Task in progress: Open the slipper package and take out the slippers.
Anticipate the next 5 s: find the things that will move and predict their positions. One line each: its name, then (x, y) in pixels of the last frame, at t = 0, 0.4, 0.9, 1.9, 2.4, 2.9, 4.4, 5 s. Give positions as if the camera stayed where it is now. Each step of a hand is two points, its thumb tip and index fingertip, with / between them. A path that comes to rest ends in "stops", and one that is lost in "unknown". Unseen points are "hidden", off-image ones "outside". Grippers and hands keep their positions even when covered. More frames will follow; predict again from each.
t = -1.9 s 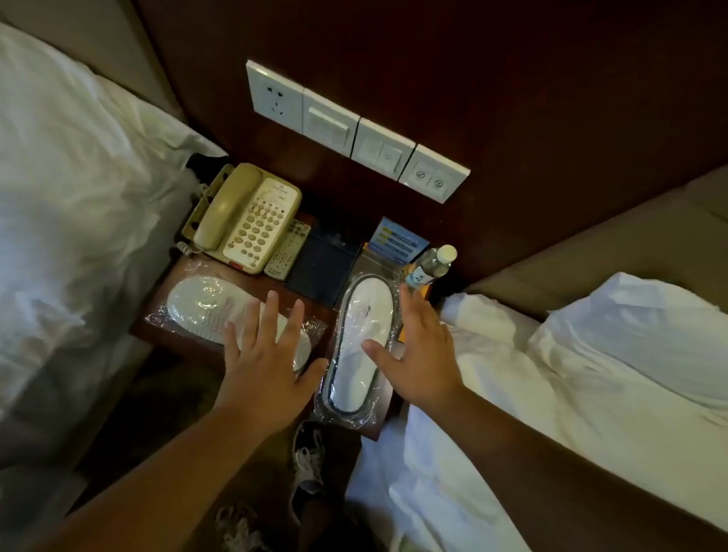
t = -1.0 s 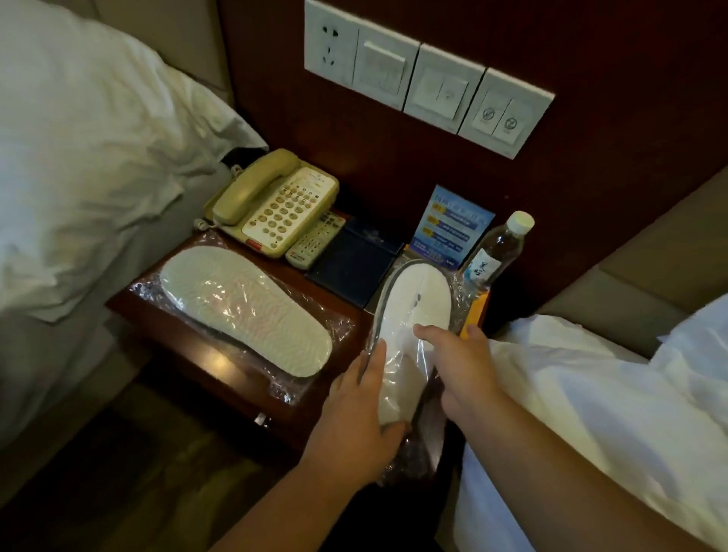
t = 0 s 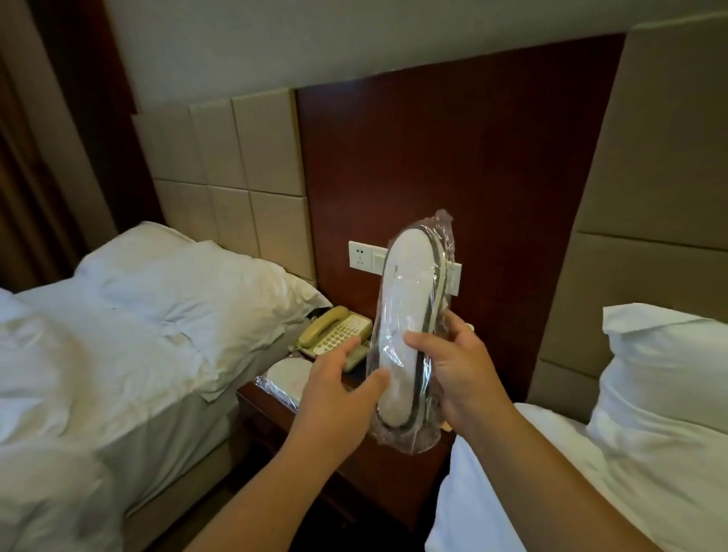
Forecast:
white slipper with dark trim: (407, 324) (303, 300) (287, 324) (252, 328) (217, 319) (236, 337) (181, 354) (168, 353)
clear plastic wrapper: (409, 332) (300, 310) (284, 337) (253, 335) (221, 322) (238, 342) (196, 353) (183, 353)
left hand: (386, 364)/(362, 327) (343, 338)/(342, 323) (306, 351)/(308, 337) (287, 362)/(284, 349) (276, 378)/(279, 349) (302, 374)/(309, 362) (248, 359)/(257, 358) (240, 366)/(246, 368)
right hand: (402, 337)/(417, 304) (356, 374)/(363, 296) (359, 358)/(365, 328) (352, 376)/(353, 340) (331, 350)/(312, 377) (308, 360)/(327, 315) (327, 352)/(331, 343) (313, 352)/(317, 362)

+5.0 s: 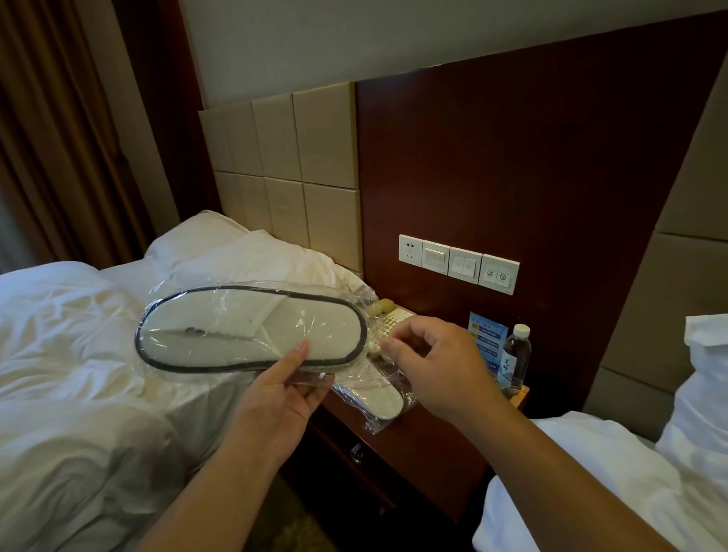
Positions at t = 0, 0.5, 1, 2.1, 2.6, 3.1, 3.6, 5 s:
white slipper with dark trim: (253, 329) (260, 324) (265, 316) (260, 316) (263, 320) (258, 322) (262, 307) (324, 322)
clear plastic wrapper: (268, 329) (273, 324) (281, 319) (277, 319) (284, 321) (278, 320) (281, 309) (278, 298)
left hand: (312, 347)/(317, 349) (316, 344)/(324, 346) (329, 342)/(335, 340) (320, 343)/(326, 339) (310, 339)/(320, 343) (305, 333)/(314, 335) (316, 323)/(323, 325) (265, 289)/(249, 280)
right hand: (382, 339)/(386, 349) (378, 324)/(380, 323) (397, 309)/(396, 303) (378, 301)/(379, 306) (417, 268)/(407, 280) (384, 325)/(396, 306) (388, 310)/(377, 296) (382, 379)/(376, 338)

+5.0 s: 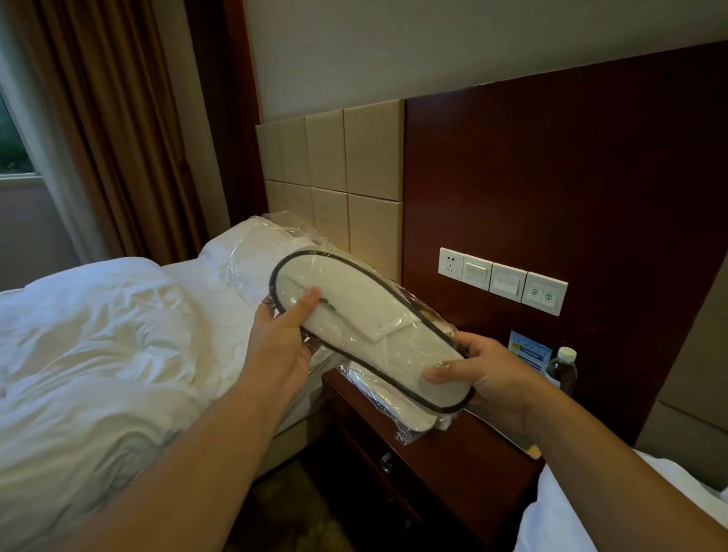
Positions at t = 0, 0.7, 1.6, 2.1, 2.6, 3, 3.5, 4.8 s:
white slipper with dark trim: (370, 328) (378, 331) (414, 352) (470, 391) (519, 379) (517, 372) (458, 371) (461, 390)
white slipper with dark trim: hidden hidden hidden (497, 442) (513, 395) (505, 382) (439, 392) (440, 405)
clear plastic wrapper: (336, 302) (317, 286) (315, 274) (323, 310) (458, 427) (496, 398) stops
left hand: (318, 292)/(302, 283) (310, 278)/(310, 289) (363, 295)/(353, 308) (376, 335)/(353, 323) (461, 434)/(454, 406) (467, 388)/(444, 387) (454, 346)/(416, 326) (408, 366)/(385, 349)
right hand: (424, 387)/(417, 347) (425, 380)/(418, 341) (440, 376)/(435, 361) (500, 405)/(490, 408) (544, 392)/(526, 400) (534, 385)/(512, 399) (473, 403)/(469, 391) (467, 383)/(475, 377)

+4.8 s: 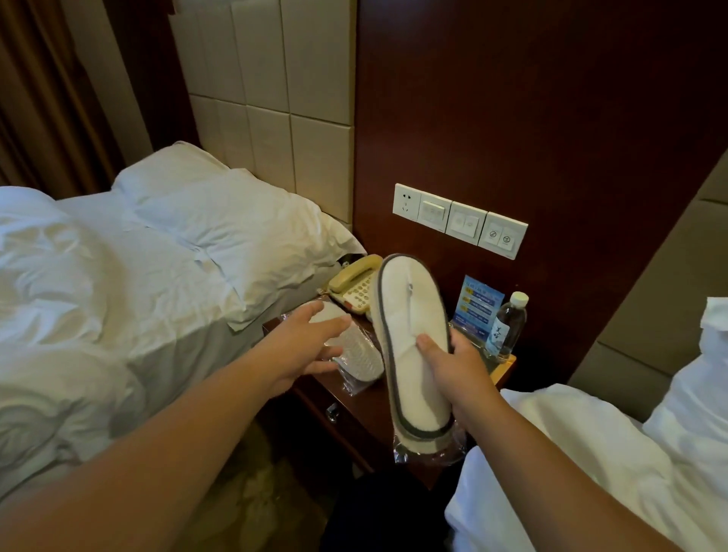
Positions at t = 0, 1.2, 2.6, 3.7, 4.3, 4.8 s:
white slipper with dark trim: (412, 341) (407, 458) stops
pair of plain white slippers: (347, 341) (328, 336) (194, 235) (210, 273) (239, 318) (251, 341)
clear plastic wrapper: (346, 348) (325, 337) (201, 262) (210, 295) (168, 282) (149, 282)
left hand: (352, 319)/(327, 299) (302, 351)/(299, 347) (257, 289)/(259, 281) (245, 298)/(248, 292) (200, 293)/(196, 282) (180, 291)/(169, 284)
right hand: (418, 335)/(427, 327) (334, 370)/(360, 353) (341, 376)/(318, 367) (292, 339)/(300, 294) (302, 372)/(326, 335) (290, 388)/(326, 353)

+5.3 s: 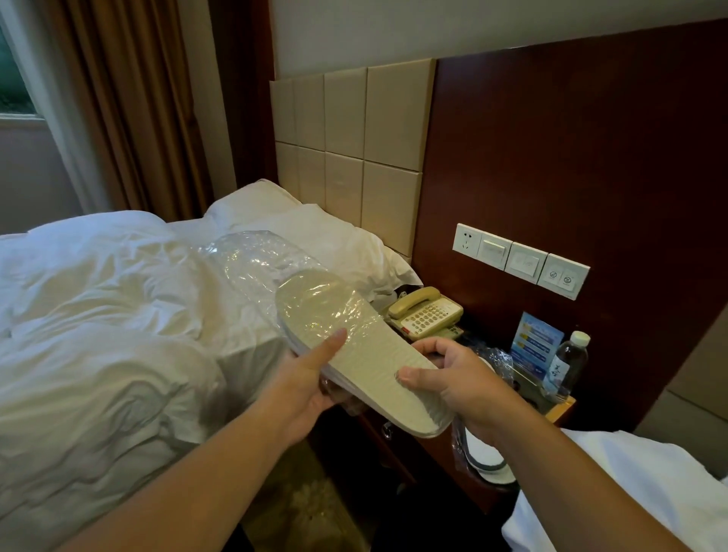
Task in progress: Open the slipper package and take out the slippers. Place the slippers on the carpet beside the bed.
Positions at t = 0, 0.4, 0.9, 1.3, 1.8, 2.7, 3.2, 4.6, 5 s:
white slipper with dark trim: (482, 442) (482, 442) (482, 442) (482, 442) (482, 442) (482, 442) (487, 364) (483, 325) (489, 332)
white slipper with dark trim: hidden hidden hidden hidden hidden hidden (484, 477) (376, 340) (362, 330)
pair of plain white slippers: (362, 351) (393, 378) (476, 391) (511, 335) (414, 348) (399, 366) (399, 366) hidden hidden
clear plastic wrapper: (293, 298) (277, 303) (364, 334) (407, 363) (403, 396) (406, 380) (406, 380) hidden hidden
left hand: (351, 339)/(336, 336) (341, 335)/(317, 329) (384, 363)/(377, 358) (412, 391)/(404, 379) (384, 406)/(373, 393) (385, 391)/(373, 383) (375, 391)/(369, 381) (376, 345)/(381, 328) (380, 353)/(364, 336)
right hand: (395, 380)/(405, 355) (425, 399)/(429, 371) (504, 402)/(503, 378) (550, 351)/(545, 341) (429, 357)/(435, 357) (461, 405)/(483, 387) (463, 429)/(516, 425) (416, 367)/(409, 346) (413, 367)/(421, 335)

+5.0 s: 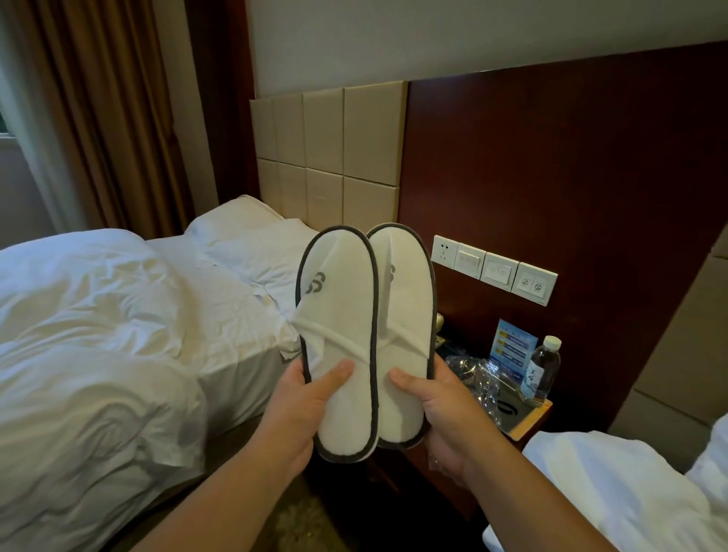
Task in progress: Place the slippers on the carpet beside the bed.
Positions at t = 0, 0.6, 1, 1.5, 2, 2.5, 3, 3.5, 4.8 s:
white slipper with dark trim: (404, 333) (411, 345) (411, 341) (405, 342) (385, 333) (380, 334) (369, 327) (356, 342) (318, 340)
white slipper with dark trim: (338, 341) (354, 349) (351, 348) (352, 344) (330, 334) (323, 337) (309, 329) (300, 346) (250, 346)
left hand: (355, 363)/(341, 348) (340, 349)/(341, 362) (282, 337)/(287, 368) (336, 340)/(323, 300) (343, 329)/(356, 315) (341, 325)/(347, 333) (315, 310)/(324, 284) (300, 312)/(284, 304) (305, 331)/(284, 336)
right hand: (387, 376)/(395, 345) (361, 410)/(382, 361) (364, 409)/(396, 364) (356, 401)/(386, 356) (335, 392)/(365, 343) (333, 392)/(364, 345) (318, 393)/(345, 343) (308, 389)/(334, 338) (355, 323)/(347, 374)

